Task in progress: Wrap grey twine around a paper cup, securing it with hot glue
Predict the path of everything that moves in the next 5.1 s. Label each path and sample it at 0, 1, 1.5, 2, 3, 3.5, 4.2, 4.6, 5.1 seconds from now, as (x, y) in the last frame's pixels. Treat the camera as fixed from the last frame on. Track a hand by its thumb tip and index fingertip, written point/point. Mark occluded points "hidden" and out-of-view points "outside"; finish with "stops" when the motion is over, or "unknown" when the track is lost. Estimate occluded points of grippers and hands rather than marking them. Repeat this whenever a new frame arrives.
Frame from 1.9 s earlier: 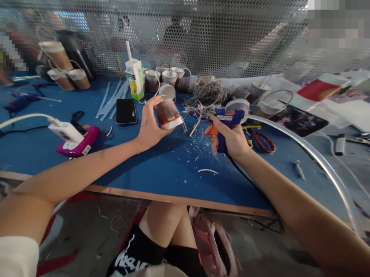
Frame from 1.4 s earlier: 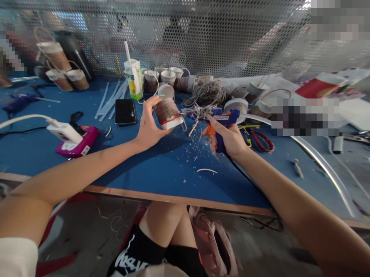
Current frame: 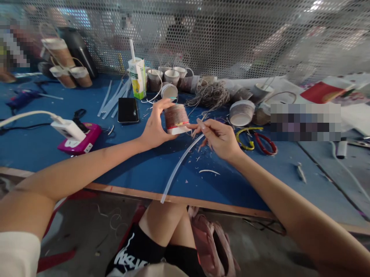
twine-wrapped paper cup with red stripe: (177, 119) (179, 120) (179, 119) (181, 121) (179, 122) (184, 119) (184, 121) (187, 127) (176, 113)
left hand: (184, 136)/(170, 100) (183, 137)/(172, 102) (182, 137)/(171, 101) (181, 138)/(172, 104) (183, 139)/(176, 106) (182, 140)/(171, 103) (180, 144)/(174, 103) (181, 154)/(182, 107) (179, 133)/(171, 97)
right hand: (199, 125)/(197, 134) (196, 128)/(193, 136) (205, 126)/(200, 135) (219, 113)/(215, 128) (205, 136)/(193, 136) unknown

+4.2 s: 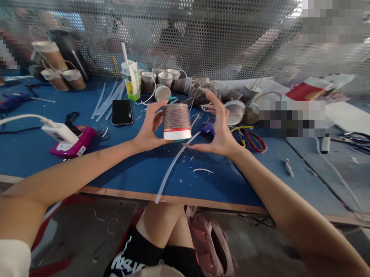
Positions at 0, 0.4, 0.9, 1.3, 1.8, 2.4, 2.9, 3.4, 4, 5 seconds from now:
twine-wrapped paper cup with red stripe: (177, 122) (179, 127) (169, 113) (166, 109) (164, 112) (169, 121) (151, 97) (161, 105) (168, 113) (168, 113)
blue hot glue gun with long glue stick: (209, 129) (209, 129) (209, 129) (209, 129) (209, 129) (214, 130) (214, 129) (227, 113) (216, 124) (220, 122)
left hand: (174, 144)/(167, 104) (175, 154)/(174, 108) (173, 133)/(163, 99) (172, 131)/(157, 98) (171, 129)/(160, 98) (169, 134)/(166, 107) (161, 114)/(137, 91) (168, 120)/(152, 96) (172, 129)/(164, 101) (172, 128)/(163, 102)
right hand: (188, 147)/(207, 96) (184, 143)/(195, 103) (184, 138)/(189, 108) (186, 137)/(190, 119) (184, 142)/(184, 126) (208, 138)/(213, 120) (212, 136)/(222, 127) (213, 115)/(210, 123) (193, 132)/(203, 139) (199, 133)/(211, 143)

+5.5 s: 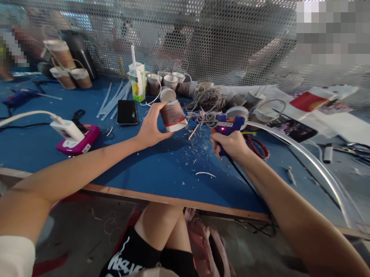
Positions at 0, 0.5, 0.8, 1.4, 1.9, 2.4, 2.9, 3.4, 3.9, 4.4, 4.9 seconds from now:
twine-wrapped paper cup with red stripe: (173, 116) (172, 116) (173, 118) (177, 121) (178, 123) (182, 123) (183, 130) (173, 114) (166, 109) (165, 108) (174, 117)
blue hot glue gun with long glue stick: (228, 125) (215, 133) (213, 137) (213, 137) (213, 137) (213, 137) (213, 137) (213, 137) (213, 137) (220, 126) (227, 131)
left hand: (176, 130)/(170, 103) (176, 129)/(168, 103) (176, 131)/(169, 105) (177, 136)/(174, 107) (178, 137)/(175, 110) (176, 142)/(175, 108) (180, 149)/(181, 108) (176, 130)/(169, 98) (172, 122)/(159, 96) (169, 122)/(156, 98) (176, 133)/(167, 104)
right hand: (209, 137)/(217, 146) (206, 143)/(222, 131) (222, 125)/(217, 124) (222, 111)/(206, 127) (207, 132)/(200, 141) (218, 123)/(219, 112) (191, 142)/(199, 114) (191, 139)/(193, 129) (206, 134)/(218, 121) (220, 134)/(219, 131) (201, 136)/(206, 144)

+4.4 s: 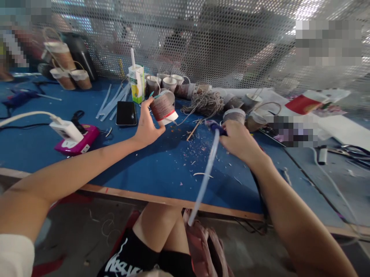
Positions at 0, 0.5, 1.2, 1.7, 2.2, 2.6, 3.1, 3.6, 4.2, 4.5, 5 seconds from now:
twine-wrapped paper cup with red stripe: (164, 109) (173, 118) (173, 119) (173, 117) (172, 115) (171, 118) (173, 119) (174, 120) (176, 119) (180, 123) (183, 130)
blue hot glue gun with long glue stick: (216, 127) (222, 132) (221, 133) (228, 130) (221, 127) (207, 143) stops
left hand: (168, 123)/(155, 99) (175, 134)/(166, 106) (174, 135)/(166, 107) (173, 133)/(165, 105) (173, 132)/(162, 104) (173, 132)/(165, 106) (175, 134)/(166, 107) (172, 136)/(167, 107) (174, 138)/(168, 106) (174, 142)/(171, 108) (178, 148)/(180, 111)
right hand: (217, 135)/(217, 132) (199, 137)/(204, 145) (203, 143)/(205, 143) (207, 140)/(214, 142) (210, 134)/(224, 133) (207, 136)/(211, 119) (190, 147)/(189, 142) (218, 122)/(222, 124) (210, 128)/(205, 133) (202, 136)/(218, 110) (189, 140)/(198, 110)

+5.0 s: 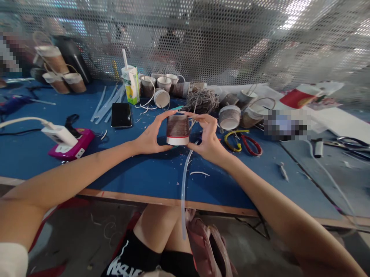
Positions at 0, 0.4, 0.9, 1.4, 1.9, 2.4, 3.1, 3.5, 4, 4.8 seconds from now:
twine-wrapped paper cup with red stripe: (177, 129) (174, 121) (169, 115) (169, 117) (175, 125) (178, 133) (166, 119) (161, 116) stops
blue hot glue gun with long glue stick: (202, 142) (202, 142) (202, 142) (202, 142) (202, 142) (202, 142) (202, 142) (209, 137) (222, 122) (237, 119)
bundle of grey twine: (202, 101) (202, 102) (206, 107) (205, 109) (204, 107) stops
left hand: (173, 148)/(174, 111) (171, 139)/(164, 103) (168, 136)/(157, 102) (168, 135)/(159, 104) (170, 146)/(168, 111) (173, 155)/(173, 112) (162, 128)/(165, 107) (161, 126)/(157, 99) (164, 128)/(158, 103) (167, 128)/(157, 101)
right hand: (184, 139)/(191, 109) (188, 134)/(186, 128) (179, 141)/(182, 144) (184, 138)/(184, 141) (186, 136)/(184, 115) (190, 134)/(180, 120) (201, 129)/(201, 110) (208, 146)/(216, 135) (213, 132)/(208, 133) (209, 122)/(213, 133)

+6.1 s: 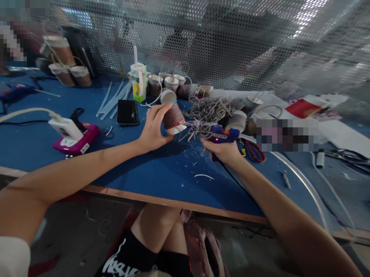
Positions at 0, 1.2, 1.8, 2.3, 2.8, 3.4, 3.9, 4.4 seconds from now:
twine-wrapped paper cup with red stripe: (175, 119) (172, 117) (171, 118) (178, 124) (176, 123) (178, 122) (181, 121) (183, 119)
blue hot glue gun with long glue stick: (223, 136) (222, 153) (223, 158) stops
right hand: (196, 140)/(206, 145) (211, 155)/(229, 144) (198, 120)/(214, 120) (193, 124)/(203, 122) (191, 136)/(183, 142) (234, 109)/(226, 125) (217, 119)/(213, 135) (227, 110)/(226, 123)

